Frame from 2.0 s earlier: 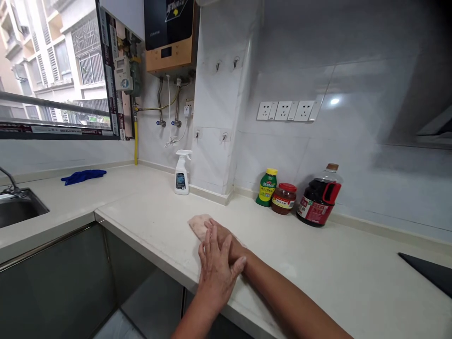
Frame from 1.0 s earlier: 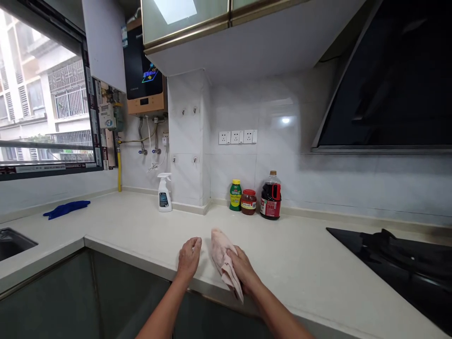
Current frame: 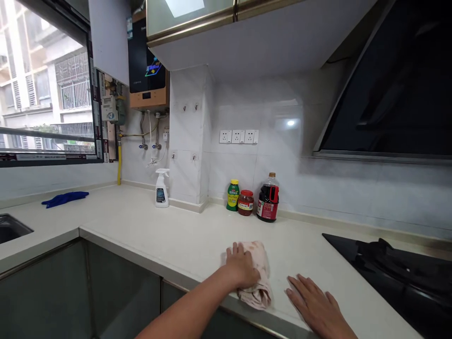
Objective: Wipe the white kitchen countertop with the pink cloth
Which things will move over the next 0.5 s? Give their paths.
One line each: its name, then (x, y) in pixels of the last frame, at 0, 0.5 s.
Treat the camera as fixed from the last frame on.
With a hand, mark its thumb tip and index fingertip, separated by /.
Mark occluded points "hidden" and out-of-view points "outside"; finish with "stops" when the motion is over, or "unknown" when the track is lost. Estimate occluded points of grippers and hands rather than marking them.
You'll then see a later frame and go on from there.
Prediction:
pink cloth: (254, 273) (262, 277)
left hand: (259, 273)/(251, 254) (276, 288)/(277, 268)
right hand: (291, 295)/(290, 281) (303, 295)/(294, 285)

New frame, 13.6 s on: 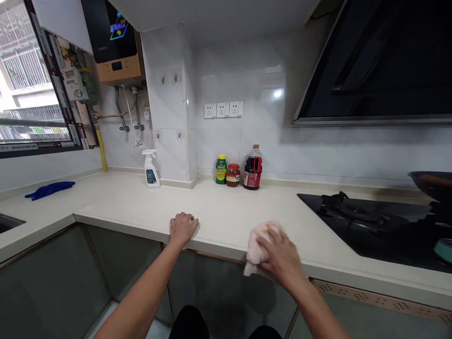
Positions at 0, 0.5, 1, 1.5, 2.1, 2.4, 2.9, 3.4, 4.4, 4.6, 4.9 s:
pink cloth: (263, 245) (204, 229) (252, 244) (316, 260) (268, 220) (236, 238) (291, 236) (256, 214) (280, 216) (285, 216) (240, 206)
right hand: (267, 262)/(258, 241) (191, 248)/(193, 222) (261, 262)/(249, 240) (318, 265)/(302, 244) (254, 221)/(258, 214) (234, 232)/(226, 225) (288, 230)/(287, 219) (254, 211)/(256, 202) unknown

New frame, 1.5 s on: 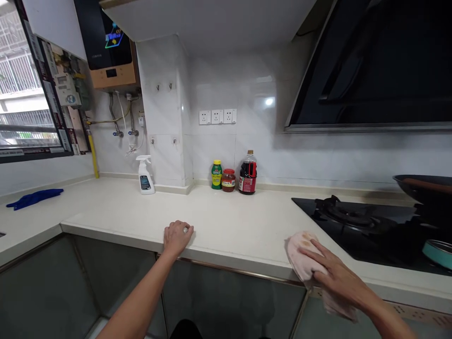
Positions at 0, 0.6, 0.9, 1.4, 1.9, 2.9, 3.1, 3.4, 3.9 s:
pink cloth: (314, 266) (265, 227) (233, 245) (288, 242) (253, 220) (276, 221) (281, 222) (237, 212) (196, 232)
left hand: (190, 228)/(190, 231) (191, 228)/(190, 230) (190, 229)/(190, 230) (192, 229)/(192, 229) (192, 229)/(192, 228) (192, 228)/(192, 228) (192, 227)/(192, 227) (192, 228)/(192, 227) (190, 227)/(188, 219)
right hand: (317, 272)/(300, 250) (251, 227)/(255, 220) (231, 240)/(223, 233) (285, 236)/(283, 225) (251, 217)/(253, 207) unknown

